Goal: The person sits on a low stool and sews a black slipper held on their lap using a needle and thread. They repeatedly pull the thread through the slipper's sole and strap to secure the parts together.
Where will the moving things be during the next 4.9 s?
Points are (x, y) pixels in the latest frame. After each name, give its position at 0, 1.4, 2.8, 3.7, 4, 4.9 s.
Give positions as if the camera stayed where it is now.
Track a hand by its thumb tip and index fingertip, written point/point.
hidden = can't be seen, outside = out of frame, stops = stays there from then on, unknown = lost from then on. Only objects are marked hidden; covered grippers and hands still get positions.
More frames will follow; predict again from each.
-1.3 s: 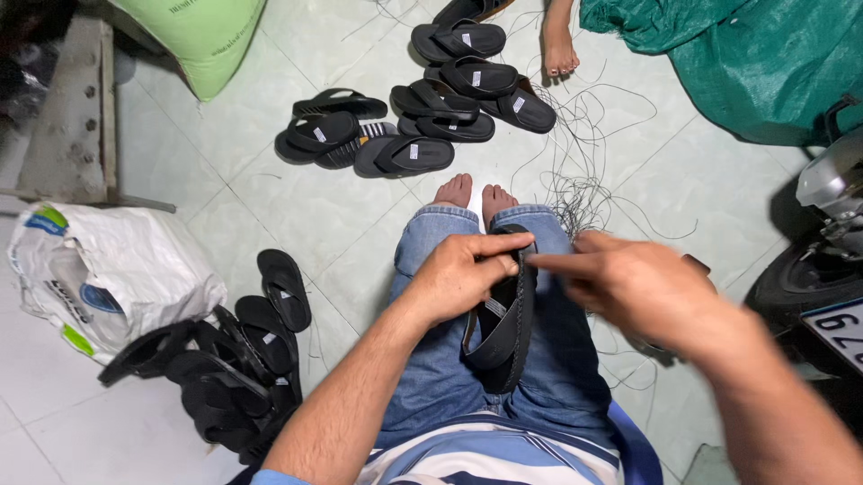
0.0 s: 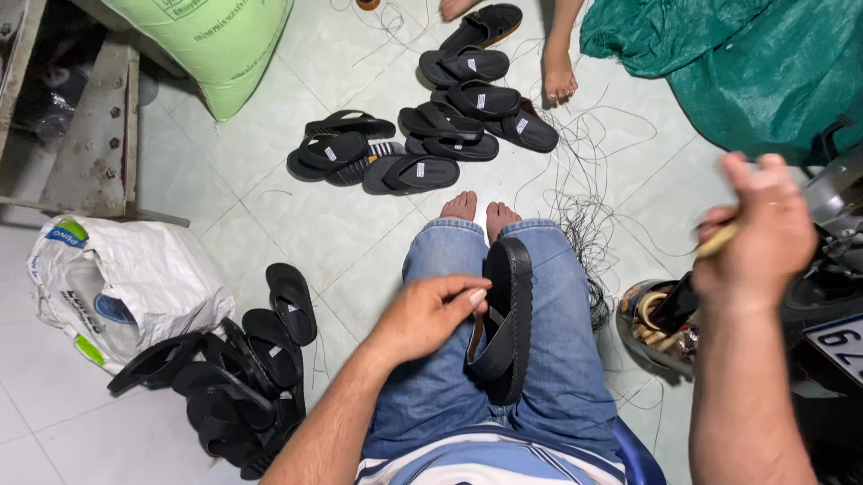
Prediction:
black flip-flop slipper: (503, 321) (520, 315) (498, 327) (543, 315) (539, 335) (519, 344)
wooden-handled sewing awl: (719, 240) (567, 340) (552, 330) (582, 330) (564, 329) (599, 344)
black sewing thread: hidden hidden (440, 317) (502, 320) (528, 322) hidden
left hand: (476, 294)/(488, 284) (511, 345)/(504, 305) (512, 330)/(511, 322) (552, 331)/(556, 324) (516, 344)/(510, 338) (518, 327)/(539, 301)
right hand: (737, 162)/(767, 158) (540, 334)/(534, 330) (559, 337)/(532, 326) (576, 339)/(567, 324) (563, 339)/(551, 324) (571, 352)/(569, 310)

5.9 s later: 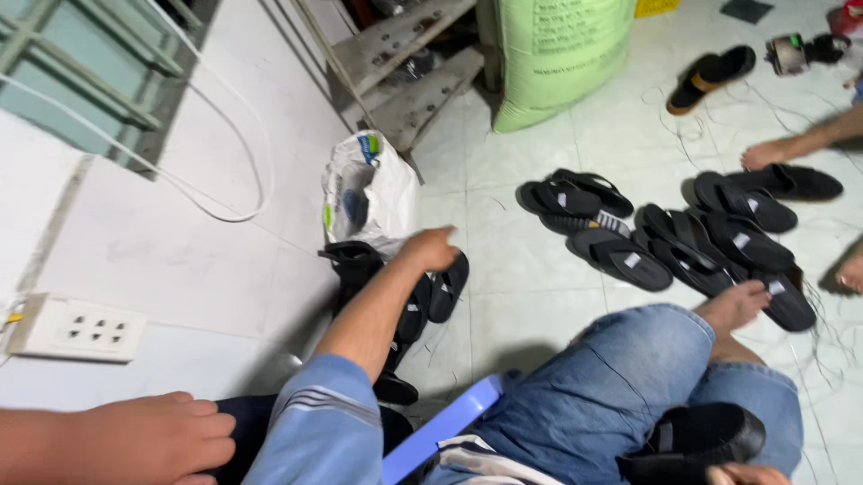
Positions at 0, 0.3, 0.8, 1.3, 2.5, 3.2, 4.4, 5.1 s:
black flip-flop slipper: (699, 442) (699, 442) (732, 441) (706, 447) (718, 446) (702, 442) (733, 454) (750, 455)
black sewing thread: hidden hidden hidden (764, 469) hidden (641, 371) (654, 358) (632, 367)
left hand: (448, 247)/(449, 228) (626, 366)/(648, 344) (689, 454)/(737, 410) (675, 413)/(700, 412) (707, 439)/(727, 437) (591, 309)/(583, 315) (717, 462)/(723, 462) (729, 465)/(766, 450)

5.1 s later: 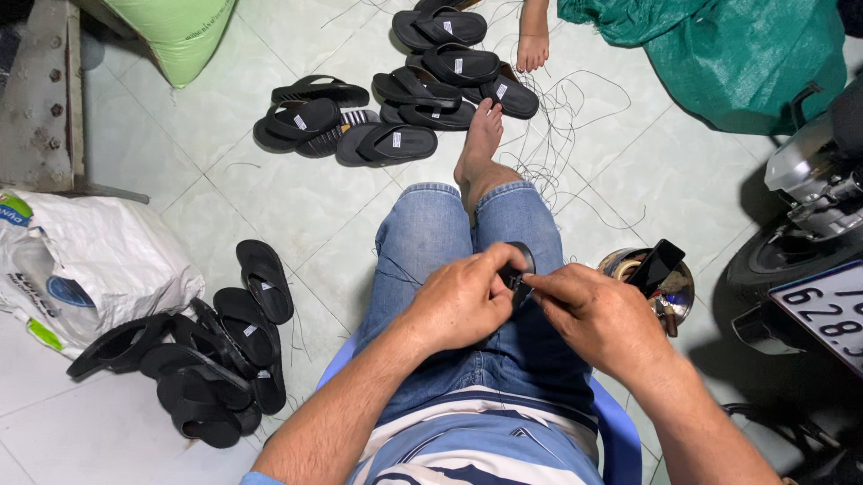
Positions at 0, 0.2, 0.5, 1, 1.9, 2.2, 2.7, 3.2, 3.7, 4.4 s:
black flip-flop slipper: (514, 273) (504, 298) (494, 298) (491, 297) (487, 296) (486, 303) (493, 302) (496, 305) (487, 296) (487, 296)
wooden-handled sewing awl: (537, 287) (599, 288) (559, 292) (538, 288) (544, 280) (545, 278) (559, 289) (568, 297) (585, 268) (547, 273)
black sewing thread: (402, 273) (555, 281) (527, 286) (505, 288) (536, 274) hidden hidden hidden (419, 247) (373, 223)
left hand: (506, 294)/(521, 261) (514, 277)/(537, 260) (492, 282)/(516, 260) (473, 311)/(482, 260) (462, 302)/(474, 293) (462, 314)/(478, 314) (486, 291)/(501, 272) (478, 294)/(504, 268) (353, 229)/(374, 235) (271, 222)/(241, 204)
right hand: (544, 299)/(529, 282) (600, 319)/(565, 282) (536, 297)/(532, 280) (538, 281)/(531, 293) (609, 254)/(623, 205) (521, 286)/(518, 268) (538, 287)/(530, 281) (542, 288)/(532, 282) (564, 281)/(550, 256) (560, 294)/(530, 267)

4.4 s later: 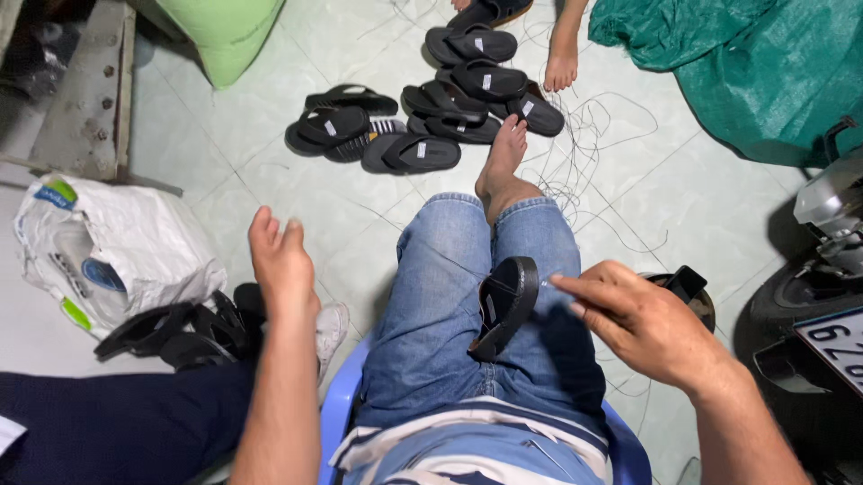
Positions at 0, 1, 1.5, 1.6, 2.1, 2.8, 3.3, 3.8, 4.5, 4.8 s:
black flip-flop slipper: (506, 307) (523, 282) (530, 279) (532, 279) (530, 305) (518, 310) (508, 307) (506, 308) (507, 305) (513, 305)
wooden-handled sewing awl: (566, 290) (561, 294) (572, 293) (569, 295) (573, 301) (611, 300) (564, 295) (706, 284) (578, 305) (578, 304)
black sewing thread: (398, 232) (425, 275) (431, 276) (431, 275) (429, 268) (566, 293) (563, 286) (560, 280) hidden hidden
left hand: (303, 225)/(276, 207) (531, 303)/(532, 295) (550, 302)/(552, 294) (540, 304)/(544, 296) (540, 300)/(549, 286) (527, 282)/(547, 268) (498, 323)/(509, 273) (480, 287)/(490, 278) (516, 315)/(516, 276) (511, 311)/(514, 285)
right hand: (578, 311)/(549, 283) (577, 305)/(552, 293) (574, 304)/(560, 293) (570, 306)/(557, 294) (563, 309)/(552, 299) (611, 318)/(585, 281) (546, 293)/(542, 300) (712, 237)/(724, 240) (548, 302)/(544, 298) (547, 302)/(543, 300)

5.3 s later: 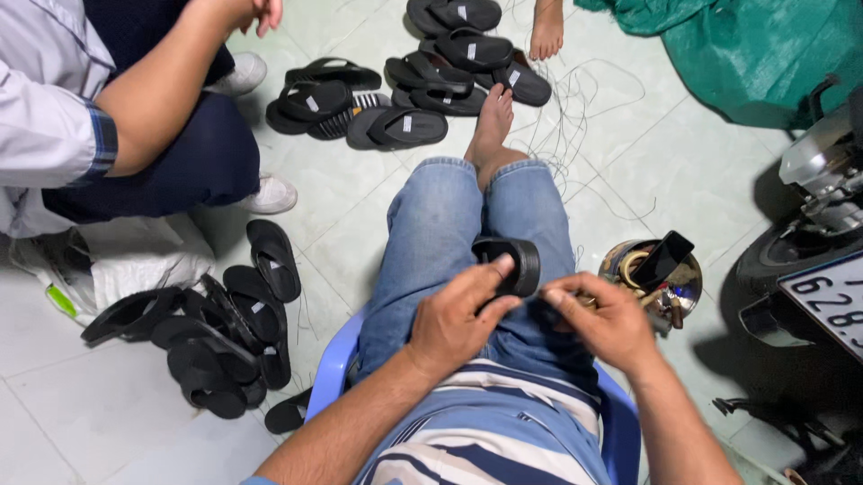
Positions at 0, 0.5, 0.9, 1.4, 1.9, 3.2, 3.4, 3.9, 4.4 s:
wooden-handled sewing awl: (580, 299) (569, 295) (543, 291) (556, 288) (559, 283) (571, 300) (542, 298) (740, 266) (566, 287)
black sewing thread: hidden (372, 227) (390, 246) (413, 270) hidden hidden hidden hidden hidden
left hand: (518, 308)/(513, 271) (293, 225)/(284, 211) (511, 300)/(511, 283) (529, 290)/(534, 286) (493, 299)/(492, 299) (494, 302)/(502, 253) (485, 310)/(494, 259) (486, 290)/(495, 279) (483, 312)/(493, 315)
right hand: (552, 301)/(547, 298) (579, 311)/(552, 280) (557, 309)/(536, 293) (569, 304)/(552, 288) (566, 299)/(553, 283) (536, 308)/(538, 310) (539, 302)/(523, 299) (730, 224)/(741, 244) (545, 286)/(542, 282)

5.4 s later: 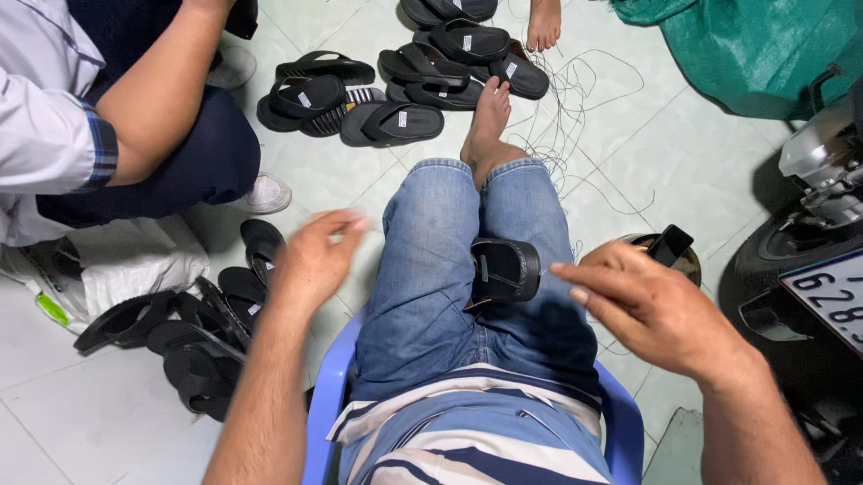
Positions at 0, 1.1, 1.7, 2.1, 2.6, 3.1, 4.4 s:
black flip-flop slipper: (504, 272) (516, 265) (520, 277) (533, 274) (531, 272) (514, 274) (510, 269)
wooden-handled sewing awl: (573, 280) (568, 289) (569, 292) (572, 296) (628, 291) (590, 299) (534, 305)
black sewing thread: (431, 251) (417, 267) (482, 274) (528, 279) (587, 285) hidden hidden
left hand: (370, 229)/(367, 235) (543, 296)/(543, 292) (500, 314)/(501, 313) (533, 293)/(544, 282) (541, 279)/(557, 260) (522, 307)/(536, 263) (500, 316)/(505, 263)
right hand: (582, 298)/(551, 269) (578, 299)/(560, 281) (574, 306)/(561, 288) (578, 311)/(562, 291) (647, 320)/(615, 285) (559, 304)/(560, 310) (526, 307)/(509, 298)

